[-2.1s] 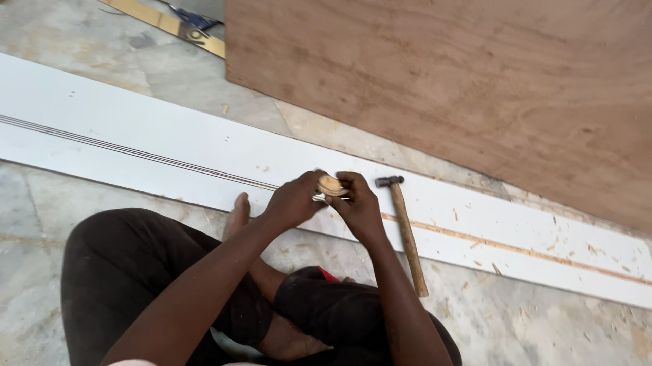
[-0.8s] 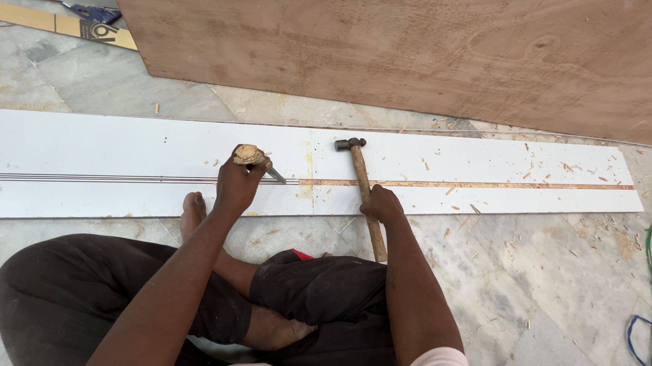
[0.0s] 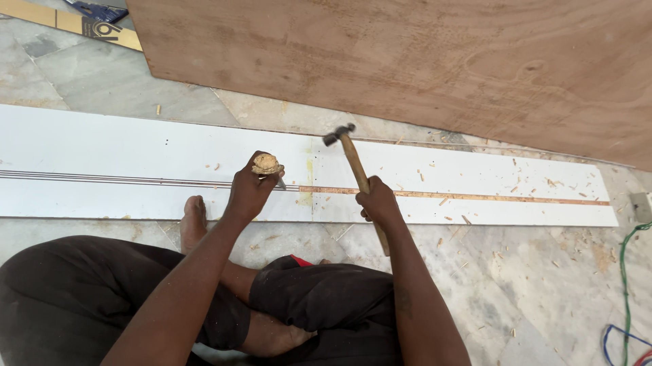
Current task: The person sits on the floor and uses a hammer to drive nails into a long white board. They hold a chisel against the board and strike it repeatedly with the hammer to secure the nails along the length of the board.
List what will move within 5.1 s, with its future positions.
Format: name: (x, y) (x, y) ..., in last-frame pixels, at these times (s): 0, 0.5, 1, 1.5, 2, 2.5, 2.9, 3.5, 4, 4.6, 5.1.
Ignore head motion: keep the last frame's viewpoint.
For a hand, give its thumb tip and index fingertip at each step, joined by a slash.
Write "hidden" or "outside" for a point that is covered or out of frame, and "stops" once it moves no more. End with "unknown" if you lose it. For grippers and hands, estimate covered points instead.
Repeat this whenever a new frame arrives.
ball-peen hammer with wooden handle: (364, 184) (341, 186) (345, 192) (368, 178) (347, 167) (357, 172) (380, 185) (403, 190) (411, 229) (424, 231) (399, 238)
chisel with worn wooden handle: (271, 173) (274, 169) (281, 170) (282, 165) (272, 167) (250, 175) (288, 159) (342, 173) (348, 176) (350, 182) (352, 183)
left hand: (280, 173)/(275, 164) (283, 171)/(280, 160) (289, 171)/(280, 143) (288, 170)/(285, 153) (285, 169)/(282, 159) (251, 169)/(247, 167) (296, 154)/(295, 157) (352, 181)/(356, 174) (352, 176)/(360, 174) (347, 185)/(355, 181) (348, 186)/(357, 183)
right hand: (358, 196)/(364, 189) (351, 218)/(365, 204) (359, 214)/(372, 197) (377, 213)/(390, 201) (360, 203)/(374, 195) (364, 201)/(376, 195) (370, 196)/(376, 201) (391, 195)/(390, 200) (402, 223)/(397, 226) (405, 234)/(405, 232) (392, 240)/(391, 236)

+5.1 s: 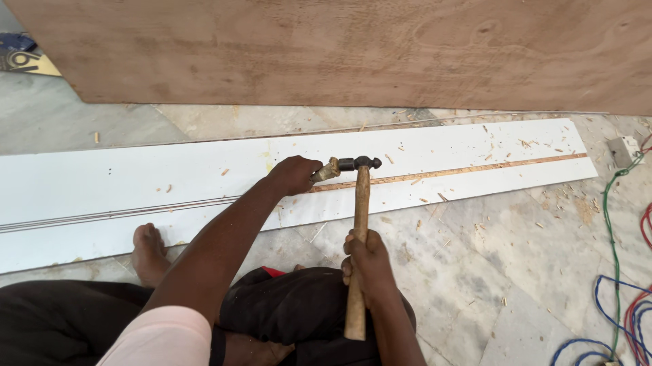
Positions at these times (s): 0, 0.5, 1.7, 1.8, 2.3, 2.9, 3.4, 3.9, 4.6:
ball-peen hammer with wooden handle: (360, 236) (376, 226) (345, 239) (343, 240) (345, 234) stops
chisel with worn wooden handle: (311, 178) (314, 177) (255, 167) (243, 163) (203, 198) (215, 197) (216, 191) (216, 179) (220, 183)
left hand: (307, 183)/(316, 177) (310, 181)/(317, 174) (265, 178)/(256, 166) (259, 177)/(242, 163) (219, 199)/(215, 190) (234, 200)/(225, 194) (230, 195)/(217, 189) (229, 182)/(225, 176) (233, 187)/(225, 181)
right hand: (353, 239)/(352, 234) (357, 235)/(358, 232) (334, 238)/(334, 240) (333, 238)/(332, 240) (333, 232)/(334, 235) stops

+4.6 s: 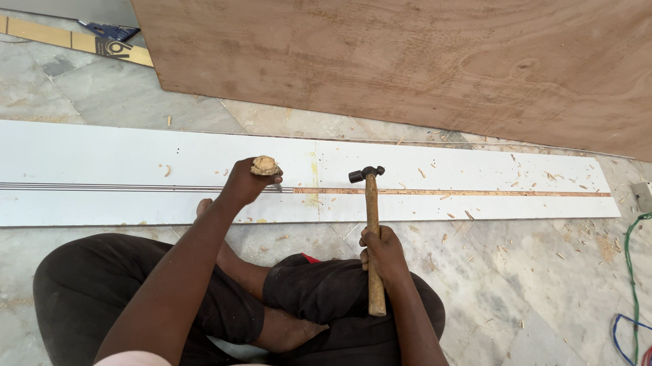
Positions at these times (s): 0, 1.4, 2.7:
ball-peen hammer with wooden handle: (374, 234) (334, 199) (331, 200)
right hand: (364, 231)/(364, 236) (339, 226)/(351, 206) (336, 223)/(349, 216)

